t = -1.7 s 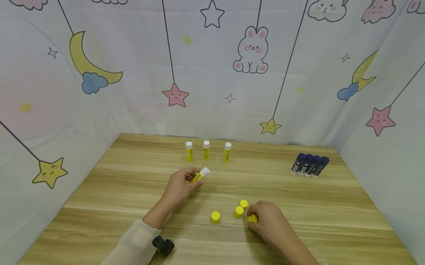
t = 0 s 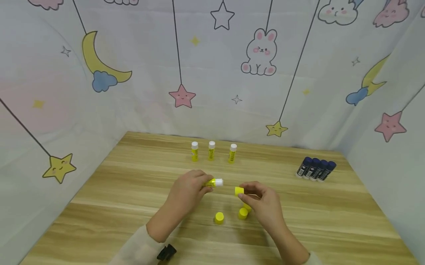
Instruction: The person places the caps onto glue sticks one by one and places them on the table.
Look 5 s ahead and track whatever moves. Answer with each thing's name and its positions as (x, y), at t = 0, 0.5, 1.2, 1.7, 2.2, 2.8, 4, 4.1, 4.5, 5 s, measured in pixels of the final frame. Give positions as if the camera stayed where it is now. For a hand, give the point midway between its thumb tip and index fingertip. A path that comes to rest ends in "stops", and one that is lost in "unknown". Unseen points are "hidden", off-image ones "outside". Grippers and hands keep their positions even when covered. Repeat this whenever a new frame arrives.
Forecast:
yellow glue stick: (211, 183) (215, 187) (217, 188) (218, 189) (220, 189) (220, 190) (224, 192) stops
yellow glue stick cap: (239, 191) (235, 189) (232, 188) (231, 189) (230, 189) (230, 190) (232, 192) stops
left hand: (210, 185) (212, 187) (213, 187) (214, 188) (215, 188) (215, 190) (220, 191) stops
right hand: (235, 189) (231, 187) (228, 186) (226, 187) (226, 188) (225, 188) (227, 191) stops

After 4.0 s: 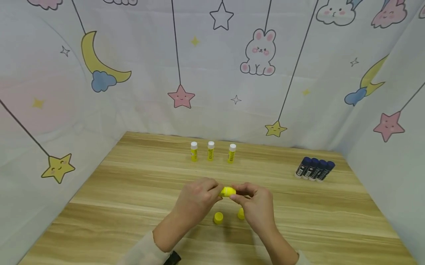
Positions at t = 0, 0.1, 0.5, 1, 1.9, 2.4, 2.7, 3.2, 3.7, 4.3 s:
yellow glue stick: (223, 192) (224, 192) (223, 193) (225, 192) (227, 193) (237, 186) (252, 180) (275, 172) (286, 170) (289, 169)
yellow glue stick cap: (231, 192) (232, 191) (232, 193) (233, 192) (238, 191) (254, 184) (269, 176) (285, 164) (289, 160) (292, 160)
left hand: (219, 191) (219, 191) (219, 192) (220, 192) (224, 192) (217, 188) (211, 183) (203, 176) (196, 176) (196, 174)
right hand: (227, 191) (227, 190) (227, 192) (229, 191) (231, 190) (249, 182) (263, 175) (277, 163) (284, 159) (287, 159)

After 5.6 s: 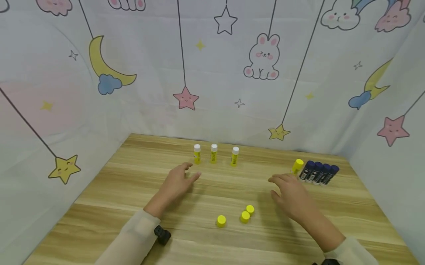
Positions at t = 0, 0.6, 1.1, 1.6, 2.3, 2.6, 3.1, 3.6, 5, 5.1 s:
yellow glue stick: (197, 155) (197, 155) (197, 155) (197, 155) (197, 154) (198, 154) (197, 154) (197, 154) (200, 170) (201, 171)
yellow glue stick cap: (245, 217) (245, 217) (245, 217) (245, 217) (245, 217) (245, 215) (245, 215) (246, 220) (241, 194) (241, 193)
left hand: (193, 168) (191, 160) (191, 156) (194, 154) (196, 153) (196, 153) (195, 152) (195, 154) (200, 171) (201, 173)
right hand: (265, 185) (250, 197) (246, 202) (242, 207) (241, 208) (241, 211) (239, 214) (240, 219) (237, 194) (236, 193)

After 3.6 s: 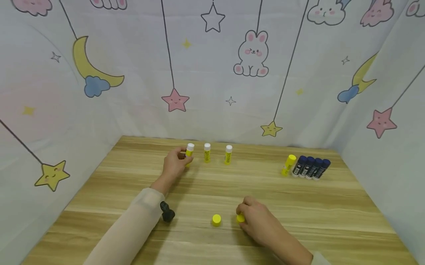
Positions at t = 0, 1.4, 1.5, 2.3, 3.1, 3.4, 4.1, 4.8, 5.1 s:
yellow glue stick: (189, 154) (193, 170) (194, 172) (202, 182) (209, 186) (211, 188) (211, 189) stops
yellow glue stick cap: (240, 218) (235, 193) (235, 191) (232, 185) (226, 187) (226, 187) (225, 189) stops
left hand: (188, 154) (194, 171) (194, 173) (199, 183) (204, 187) (205, 188) (205, 188) (207, 189) (209, 190)
right hand: (234, 218) (231, 193) (230, 191) (229, 183) (223, 186) (222, 186) (221, 188) stops

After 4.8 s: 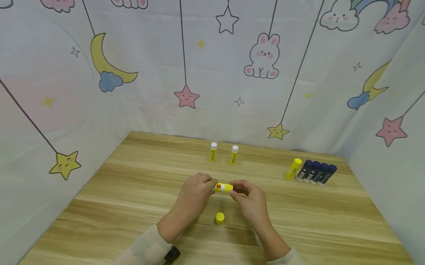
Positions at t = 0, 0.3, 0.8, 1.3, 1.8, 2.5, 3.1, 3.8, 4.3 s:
yellow glue stick: (218, 187) (219, 188) (220, 188) (222, 188) (224, 188) (222, 186) (223, 183) (239, 179) (261, 176)
yellow glue stick cap: (229, 188) (229, 188) (229, 188) (232, 188) (233, 188) (232, 185) (237, 182) (253, 177) (272, 170)
left hand: (213, 187) (214, 188) (215, 187) (218, 187) (219, 186) (219, 187) (216, 185) (209, 178) (203, 172)
right hand: (225, 187) (225, 187) (226, 187) (228, 187) (229, 187) (227, 184) (232, 181) (249, 175) (266, 168)

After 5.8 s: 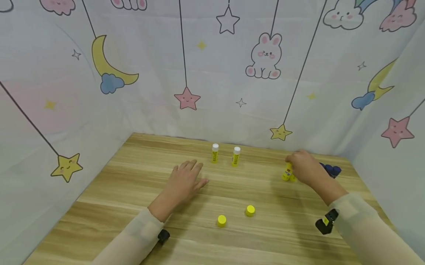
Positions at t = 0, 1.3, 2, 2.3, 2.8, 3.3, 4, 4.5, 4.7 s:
yellow glue stick: (215, 153) (215, 153) (215, 153) (215, 153) (216, 152) (216, 153) (210, 155) (207, 157) (207, 157)
left hand: (202, 171) (207, 165) (211, 156) (213, 154) (215, 153) (214, 153) (210, 153) (207, 156) (208, 157)
right hand: (283, 163) (257, 190) (245, 204) stops

